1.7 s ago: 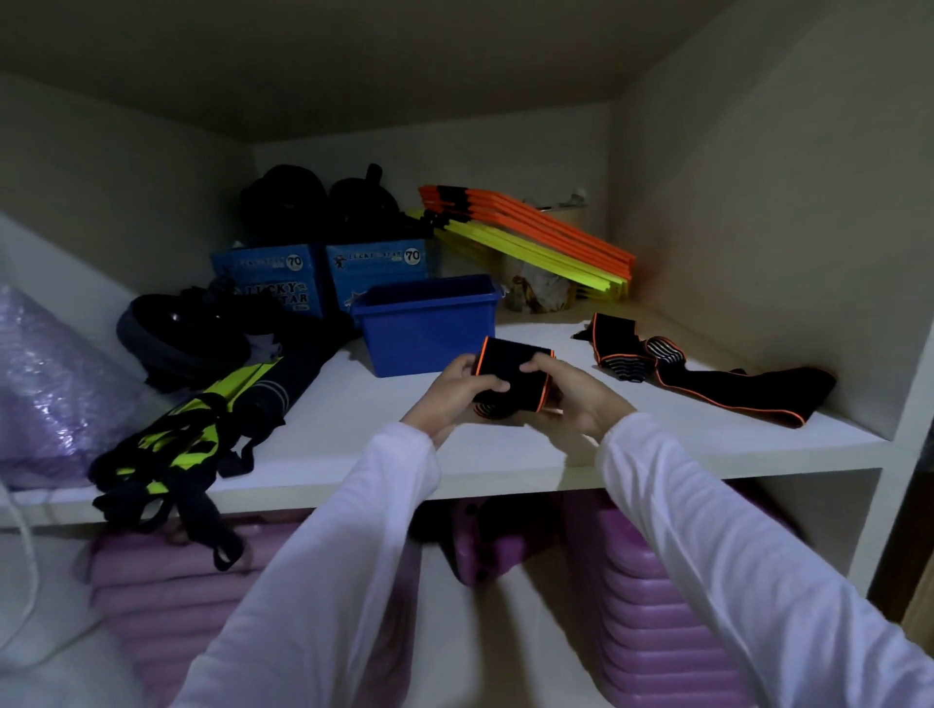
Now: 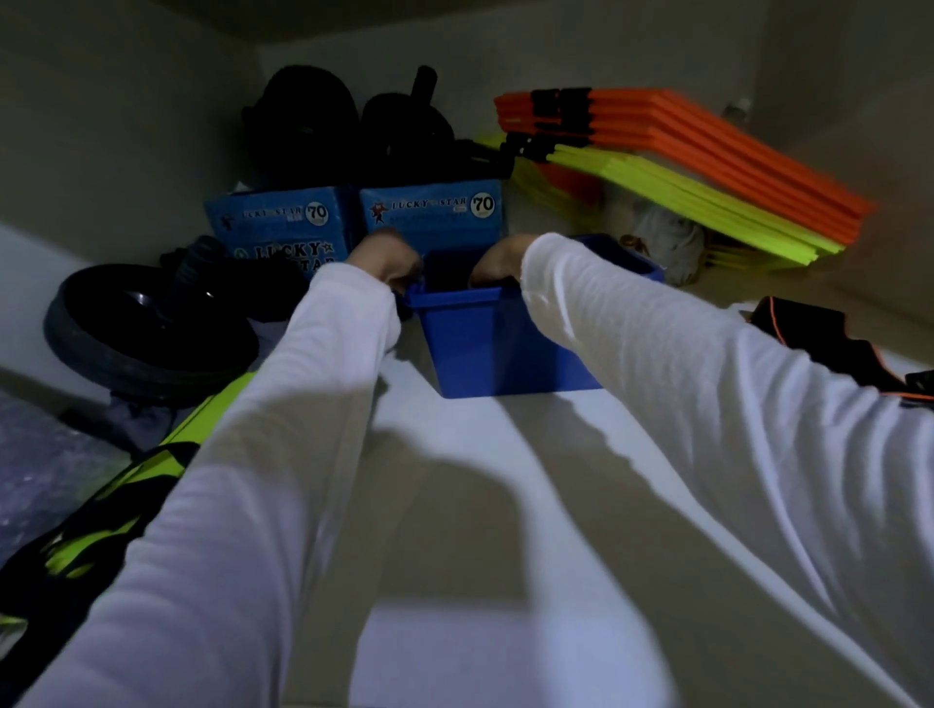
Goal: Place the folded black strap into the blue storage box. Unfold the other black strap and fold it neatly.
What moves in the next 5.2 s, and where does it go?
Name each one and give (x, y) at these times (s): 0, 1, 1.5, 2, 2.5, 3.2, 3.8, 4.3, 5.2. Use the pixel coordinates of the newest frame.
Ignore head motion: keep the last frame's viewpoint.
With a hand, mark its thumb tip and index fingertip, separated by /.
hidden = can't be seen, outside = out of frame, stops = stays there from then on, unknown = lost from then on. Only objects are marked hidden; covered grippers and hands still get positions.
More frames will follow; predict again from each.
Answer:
black strap with orange edges: outside outside outside outside outside outside (930, 515) (650, 570) (616, 540)

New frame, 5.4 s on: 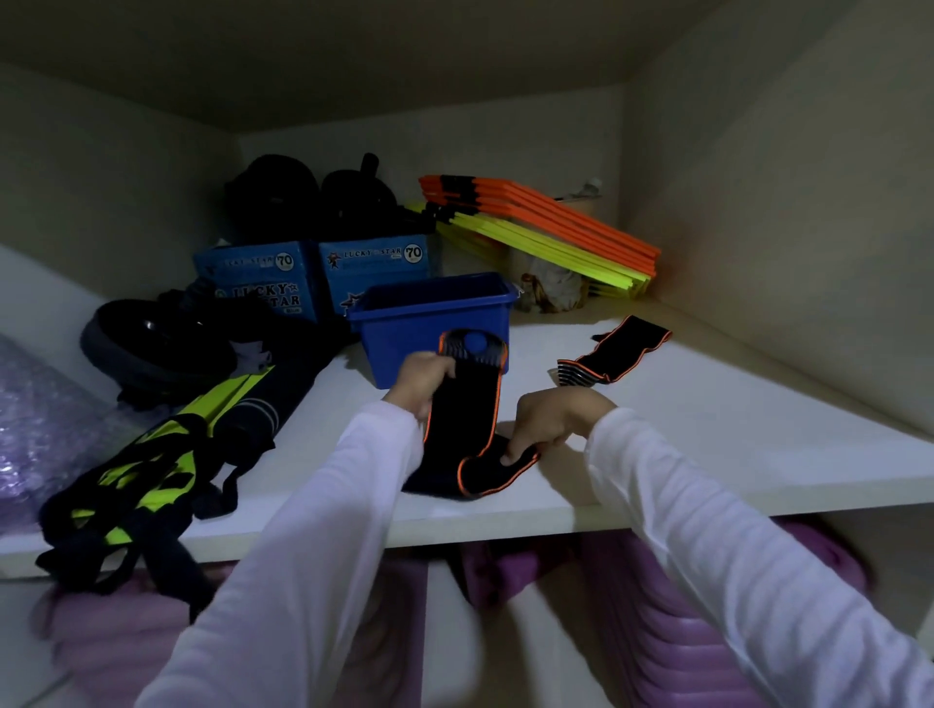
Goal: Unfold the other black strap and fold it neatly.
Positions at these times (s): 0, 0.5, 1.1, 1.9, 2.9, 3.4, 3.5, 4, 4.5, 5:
black strap with orange edges: (457, 453) (463, 431) (456, 441) (452, 416) (438, 411) stops
black strap with orange edges: (619, 352) (619, 352) (619, 352) (619, 352) (619, 352) (625, 345) (634, 344) (680, 342) (682, 415) (676, 426)
left hand: (443, 375)/(443, 365) (309, 346)/(338, 366) (410, 440)/(397, 448) (402, 417)/(388, 432) (575, 346)/(560, 353) (612, 350)/(579, 363) (628, 333)/(594, 361) (705, 347)/(688, 389) (693, 385)/(696, 385) (694, 424)/(687, 402)
right hand: (501, 457)/(526, 444) (577, 407)/(586, 402) (539, 412)/(544, 416) (526, 407)/(531, 404) (655, 382)/(662, 389) (654, 373)/(663, 376) (658, 364)/(666, 360) (699, 383)/(709, 391) (665, 406)/(674, 428) (731, 386)/(755, 378)

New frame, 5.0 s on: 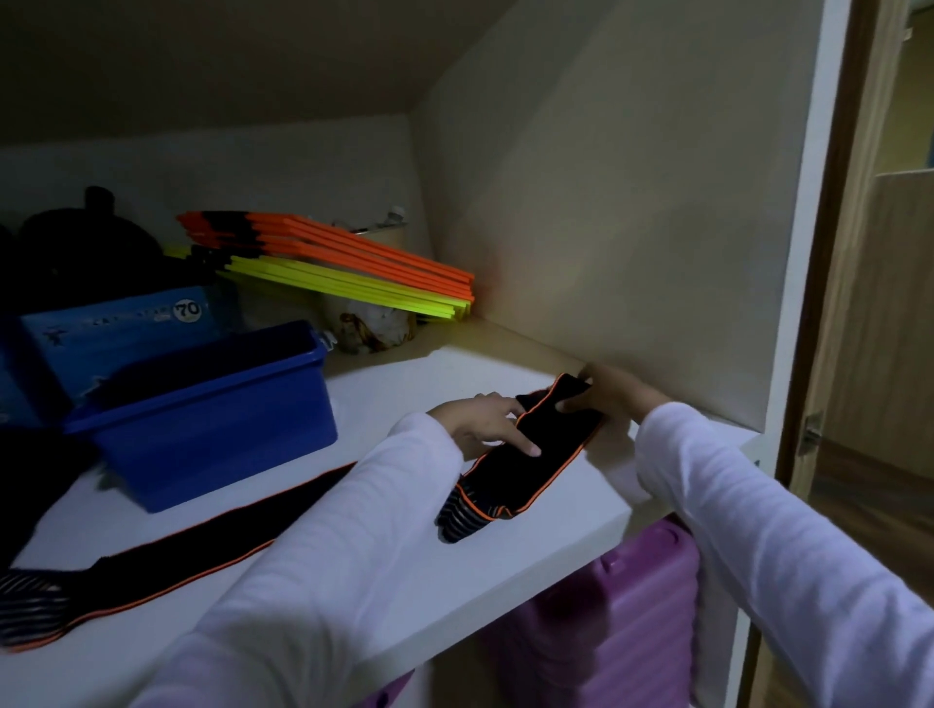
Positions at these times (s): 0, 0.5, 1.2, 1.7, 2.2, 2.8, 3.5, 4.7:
black strap with orange edges: (219, 542) (219, 542) (219, 542) (219, 542) (219, 542) (219, 542) (219, 542) (234, 498)
black strap with orange edges: (525, 457) (512, 469) (490, 446) (489, 481) (489, 503) (405, 550) (271, 600) (236, 557)
left hand: (541, 454)/(529, 427) (504, 461)/(505, 442) (415, 437)/(430, 424) (371, 502)/(401, 490) (434, 588)/(409, 591) (273, 592)/(269, 640) (89, 630)/(73, 682) (14, 560)/(3, 544)
right hand: (563, 405)/(580, 390) (555, 400)/(537, 365) (542, 385)/(548, 395) (541, 397)/(583, 404) (583, 436)/(596, 413) (528, 457)/(543, 464) (425, 506)/(434, 482) (380, 419)/(412, 394)

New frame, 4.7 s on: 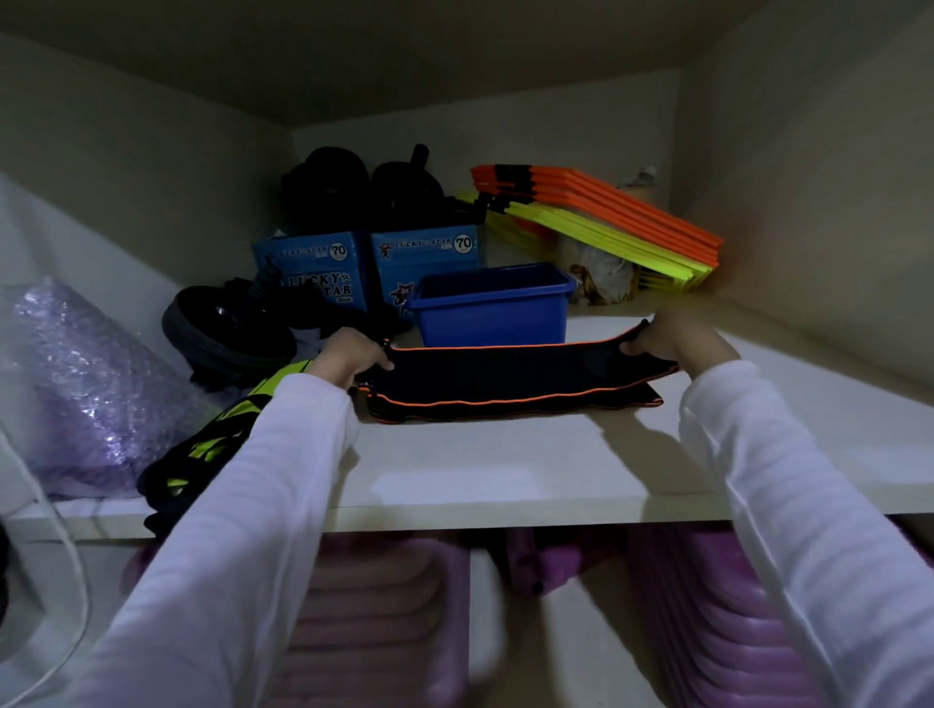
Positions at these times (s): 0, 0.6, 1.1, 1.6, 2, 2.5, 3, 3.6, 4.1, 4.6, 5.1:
black strap with orange edges: (508, 372) (494, 383) (489, 387) (525, 393) (688, 382) (759, 390) (739, 373) (712, 367) (726, 361) (724, 356) (710, 359)
black strap with orange edges: (508, 409) (508, 409) (508, 409) (531, 419) (681, 404) (732, 414) (700, 397) (684, 382) (695, 378) stops
left hand: (390, 371)/(382, 362) (397, 370)/(387, 368) (391, 375)/(383, 373) (430, 385)/(422, 379) (572, 360)/(576, 343) (724, 392)/(684, 388) (700, 386)/(680, 375) (655, 402)/(662, 398) (696, 447)/(690, 419) (680, 419)/(673, 427) (685, 379)/(670, 381)
right hand: (621, 346)/(648, 334) (611, 371)/(622, 365) (613, 373)/(619, 372) (659, 368)/(662, 370) (832, 390)/(855, 384) (801, 435)/(848, 446) (741, 405)/(765, 422) (714, 399)/(729, 415) (711, 425)/(712, 415) (710, 422)/(694, 407) (710, 393)/(721, 364)

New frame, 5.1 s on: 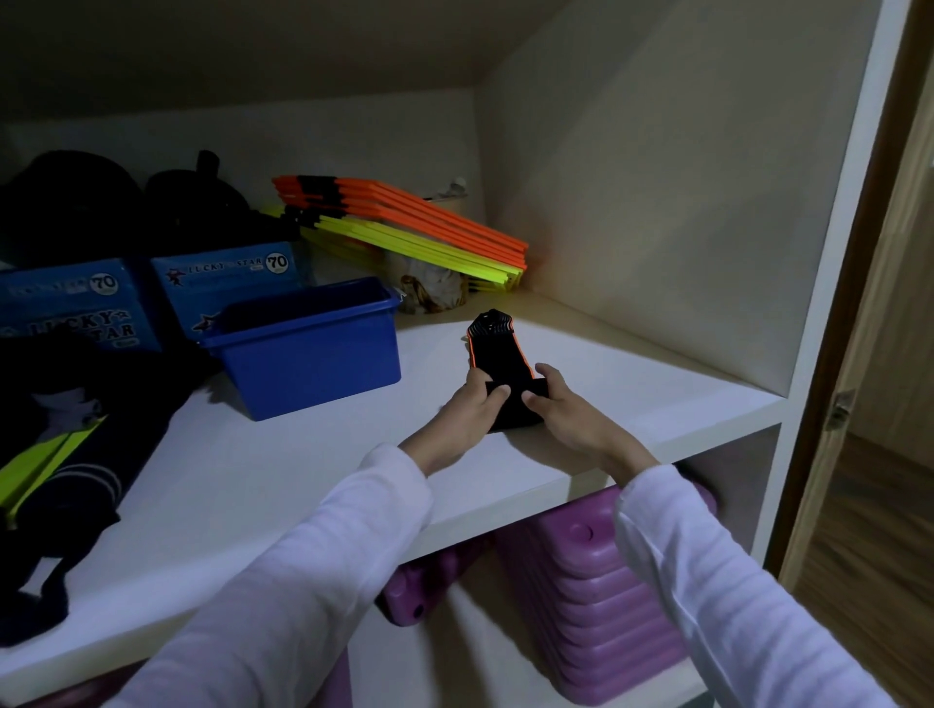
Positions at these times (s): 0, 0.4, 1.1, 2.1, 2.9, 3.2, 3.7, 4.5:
left hand: (504, 380)/(493, 383) (496, 405)/(487, 381) (494, 402)/(484, 405) (494, 424)/(495, 384) (481, 391)/(467, 405) (482, 389)/(469, 411) (475, 389)/(468, 396) (491, 404)/(500, 382)
right hand: (526, 390)/(533, 360) (526, 389)/(521, 387) (531, 399)/(545, 404) (514, 412)/(511, 390) (517, 391)/(518, 403) (520, 392)/(541, 410) (525, 389)/(533, 419) (503, 423)/(506, 390)

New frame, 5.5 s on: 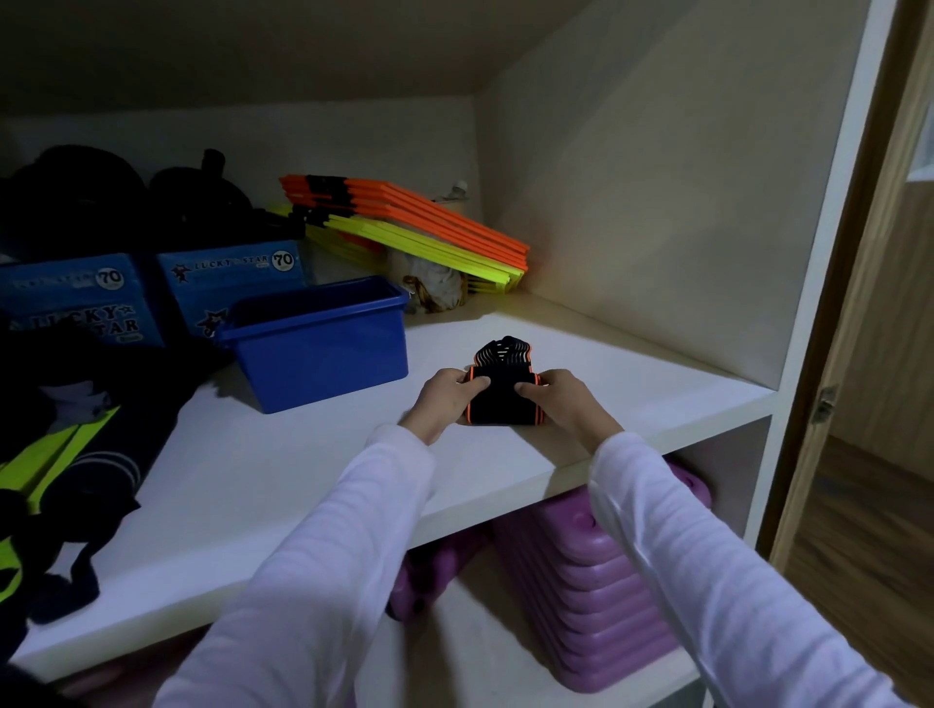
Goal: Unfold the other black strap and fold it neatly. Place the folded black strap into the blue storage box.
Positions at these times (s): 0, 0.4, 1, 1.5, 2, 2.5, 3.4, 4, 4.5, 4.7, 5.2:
black strap with orange edges: (504, 388) (500, 387) (498, 383) (494, 384) (492, 390) (482, 388) (392, 233) (328, 292) hidden hidden hidden
black strap with orange edges: (504, 394) (499, 393) (497, 389) (494, 390) (491, 394) (482, 392) (390, 238) (327, 296) hidden hidden hidden
left hand: (487, 381)/(480, 396) (485, 381)/(477, 400) (479, 375)/(486, 381) (486, 408)/(493, 400) (479, 371)/(471, 391) (472, 365)/(458, 392) (380, 235)/(378, 232) (244, 283)/(236, 295) (227, 300)/(223, 306) stops
right hand: (518, 386)/(527, 402) (518, 383)/(531, 387) (509, 391)/(504, 380) (508, 405)/(500, 387) (512, 387)/(523, 391) (486, 415)/(484, 365) (396, 208)/(387, 216) (322, 285)/(331, 282) (345, 312)/(354, 317) (353, 308)/(359, 318) (362, 306)/(364, 309)

